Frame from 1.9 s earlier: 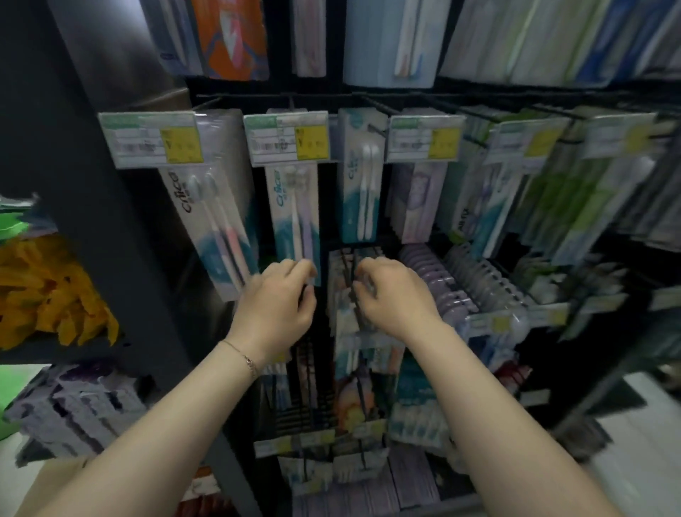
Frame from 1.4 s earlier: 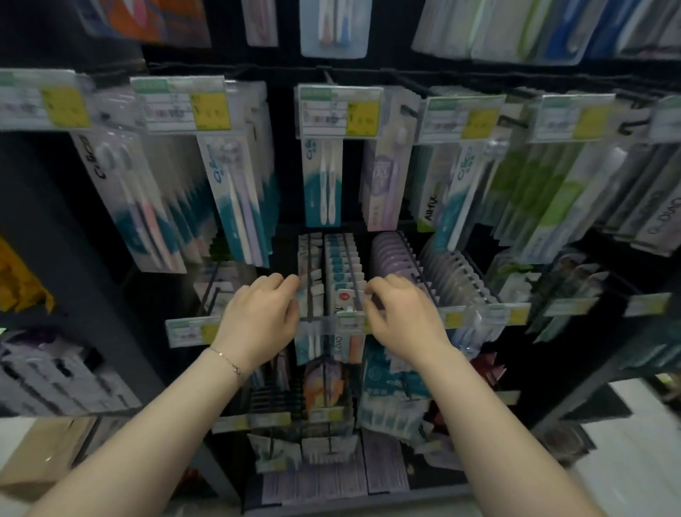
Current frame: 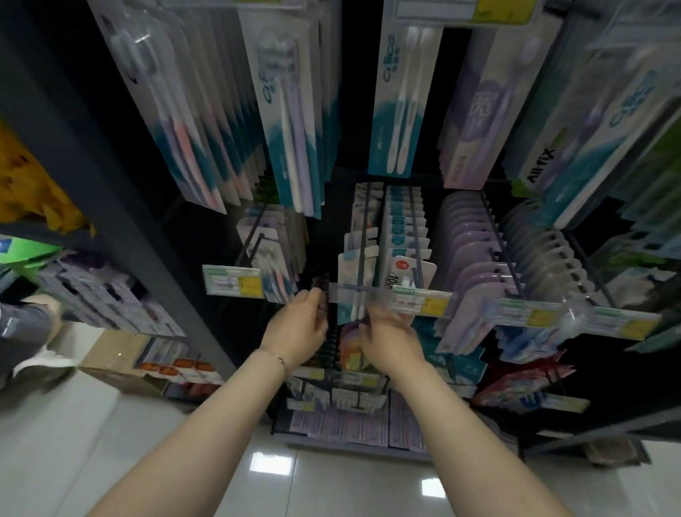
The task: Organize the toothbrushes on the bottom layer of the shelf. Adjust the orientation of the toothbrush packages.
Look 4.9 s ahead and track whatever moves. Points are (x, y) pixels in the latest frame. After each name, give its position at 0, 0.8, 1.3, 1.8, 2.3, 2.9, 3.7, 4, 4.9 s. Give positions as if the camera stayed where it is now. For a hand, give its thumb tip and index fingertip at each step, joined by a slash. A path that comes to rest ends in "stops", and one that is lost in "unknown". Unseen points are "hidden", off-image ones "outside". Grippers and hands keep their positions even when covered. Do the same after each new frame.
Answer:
teal and white twin toothbrush pack: (355, 286) (353, 287) (344, 307) (342, 342) (342, 332) (347, 333) (387, 347) (401, 345) (401, 306)
Gudiao 10000 toothbrush pack with red dot: (402, 286) (402, 286) (402, 286) (402, 286) (397, 300) (400, 328) (429, 377) (441, 382) (454, 372)
left hand: (325, 312)/(321, 307) (338, 279)/(347, 271) (332, 304)/(344, 293) (324, 336)/(335, 326) (326, 325)/(337, 316) (332, 319)/(340, 318) (378, 322)/(383, 320) (397, 306)/(397, 307) (383, 305)/(371, 288)

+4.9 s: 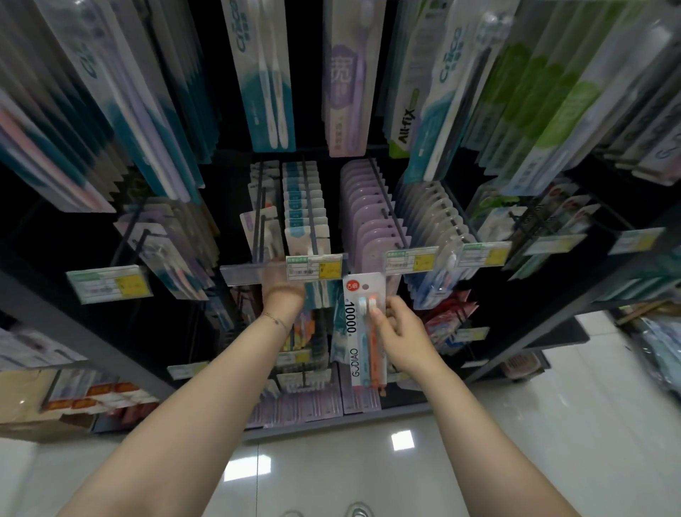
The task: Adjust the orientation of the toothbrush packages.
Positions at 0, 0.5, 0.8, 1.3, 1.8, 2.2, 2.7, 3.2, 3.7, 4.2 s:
Gudiao 10000 toothbrush pack with red dot: (365, 329) (372, 330) (403, 331) (488, 319) (541, 293) (561, 283) (575, 290) (550, 264) (546, 255) (546, 255)
left hand: (295, 281)/(282, 268) (359, 332)/(365, 321) (396, 323)/(400, 324) (491, 311)/(495, 308) (558, 278)/(558, 278) (578, 263)/(573, 265) (596, 255)/(592, 261) (592, 253)/(578, 232) (504, 270)/(488, 259) (500, 244)/(480, 226)
right hand: (369, 306)/(370, 314) (381, 311)/(380, 316) (418, 311)/(412, 310) (521, 298)/(512, 293) (596, 263)/(582, 259) (609, 259)/(601, 254) (616, 256)/(610, 264) (587, 250)/(585, 235) (532, 261)/(528, 257) (504, 242)/(497, 231)

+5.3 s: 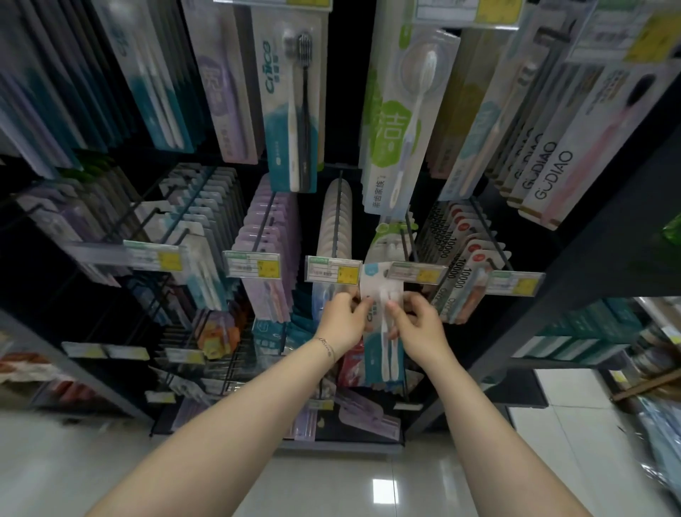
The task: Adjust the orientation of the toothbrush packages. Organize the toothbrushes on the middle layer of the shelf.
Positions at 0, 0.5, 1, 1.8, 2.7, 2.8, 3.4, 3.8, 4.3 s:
teal and white twin toothbrush pack: (382, 323) (329, 336) (207, 340) (119, 324) (174, 282) (177, 282) (172, 267) (166, 261) (166, 261)
left hand: (370, 296)/(372, 303) (318, 318)/(323, 312) (203, 326)/(209, 319) (129, 323)/(135, 307) (167, 278)/(178, 273) (169, 277)/(184, 273) (161, 285)/(176, 273) (136, 263)/(137, 249) (152, 221)/(155, 229)
right hand: (389, 300)/(388, 296) (337, 322)/(337, 318) (222, 326)/(225, 323) (133, 321)/(133, 313) (187, 280)/(189, 270) (201, 282)/(193, 270) (194, 274)/(194, 262) (202, 303)/(197, 309) (186, 301)/(173, 307)

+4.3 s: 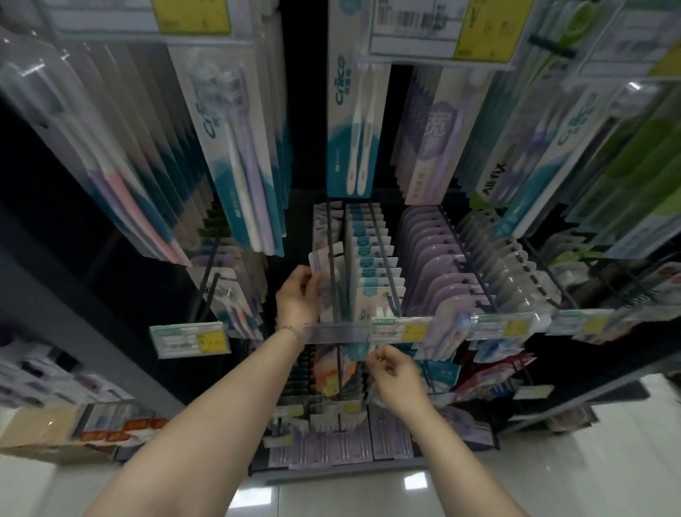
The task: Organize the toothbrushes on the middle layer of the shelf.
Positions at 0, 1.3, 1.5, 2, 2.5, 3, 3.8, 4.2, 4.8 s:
pink and lilac single toothbrush pack: (329, 282) (321, 397) (348, 400) (462, 342) (561, 268) (566, 199) (475, 184) (456, 180) (468, 151)
left hand: (316, 273)/(321, 282) (307, 370)/(312, 379) (332, 368)/(337, 371) (437, 353)/(444, 355) (545, 283)/(559, 285) (556, 205)/(561, 209) (462, 191)/(476, 189) (450, 186)/(459, 185) (466, 146)/(482, 139)
right hand: (370, 357)/(370, 369) (327, 393)/(325, 386) (355, 387)/(352, 389) (478, 333)/(473, 337) (578, 276)/(575, 286) (600, 200)/(583, 209) (499, 182)/(492, 186) (482, 177)/(468, 176) (501, 142)/(488, 154)

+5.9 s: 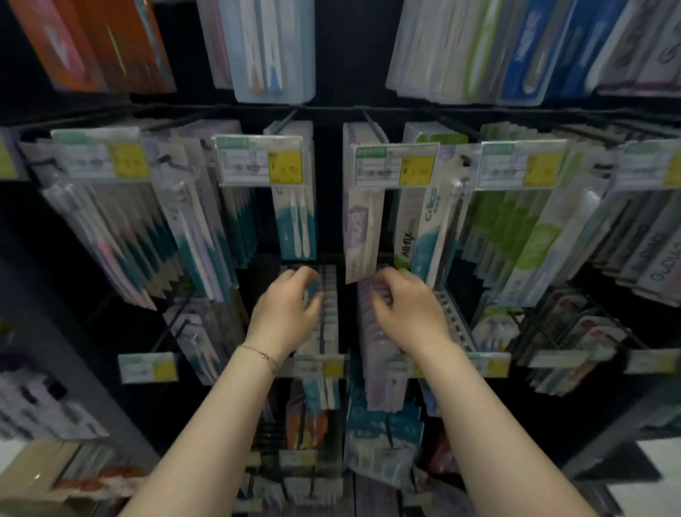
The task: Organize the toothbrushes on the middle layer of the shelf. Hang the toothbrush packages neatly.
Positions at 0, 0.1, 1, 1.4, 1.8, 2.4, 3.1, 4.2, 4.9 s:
Cnice pack with pink and purple toothbrushes: (200, 346) (200, 346) (200, 346) (200, 346) (200, 346) (193, 355) (208, 369) (194, 387) (192, 475)
left hand: (321, 289)/(319, 276) (315, 300)/(313, 290) (238, 437)/(237, 429) (178, 425)/(182, 410) (176, 383)/(183, 381) (180, 365)/(175, 355) (184, 366)/(178, 370) (184, 375)/(189, 377) (170, 459)/(160, 473)
right hand: (374, 288)/(375, 282) (372, 300)/(375, 297) (297, 453)/(296, 440) (219, 426)/(221, 413) (211, 371)/(219, 357) (207, 351)/(198, 354) (217, 337)/(216, 331) (195, 369)/(197, 352) (204, 433)/(199, 436)

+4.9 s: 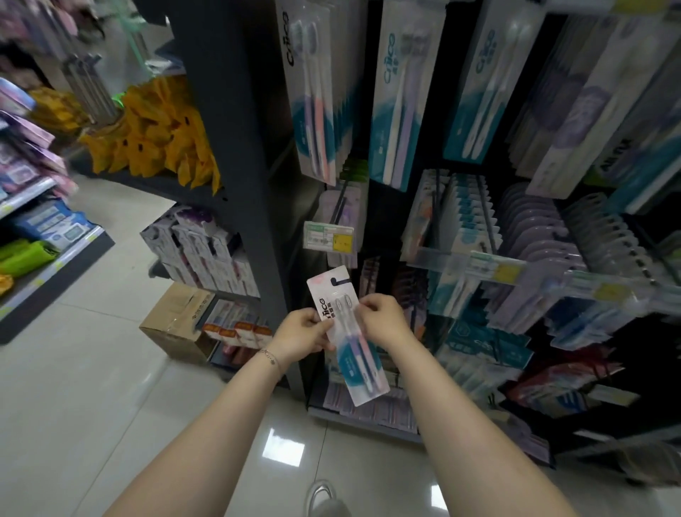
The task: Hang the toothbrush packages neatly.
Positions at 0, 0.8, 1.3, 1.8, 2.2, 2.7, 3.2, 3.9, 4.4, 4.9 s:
Cnice pack with pink and purple toothbrushes: (348, 336) (358, 238) (320, 149) (327, 119) (329, 115) (303, 90) stops
left hand: (330, 319)/(326, 327) (337, 220)/(342, 230) (299, 127)/(308, 133) (299, 83)/(312, 74) (303, 80)/(299, 85) (313, 126)/(308, 109) (322, 207)/(326, 205) (324, 302)/(324, 293) (325, 257)/(326, 250) (331, 224)/(330, 226)
right hand: (359, 305)/(351, 307) (385, 229)/(372, 237) (338, 111)/(326, 123) (346, 59)/(332, 74) (346, 82)/(338, 98) (349, 118)/(352, 103) (397, 199)/(397, 186) (373, 288)/(374, 278) (357, 260)/(361, 250) (358, 232)/(355, 228)

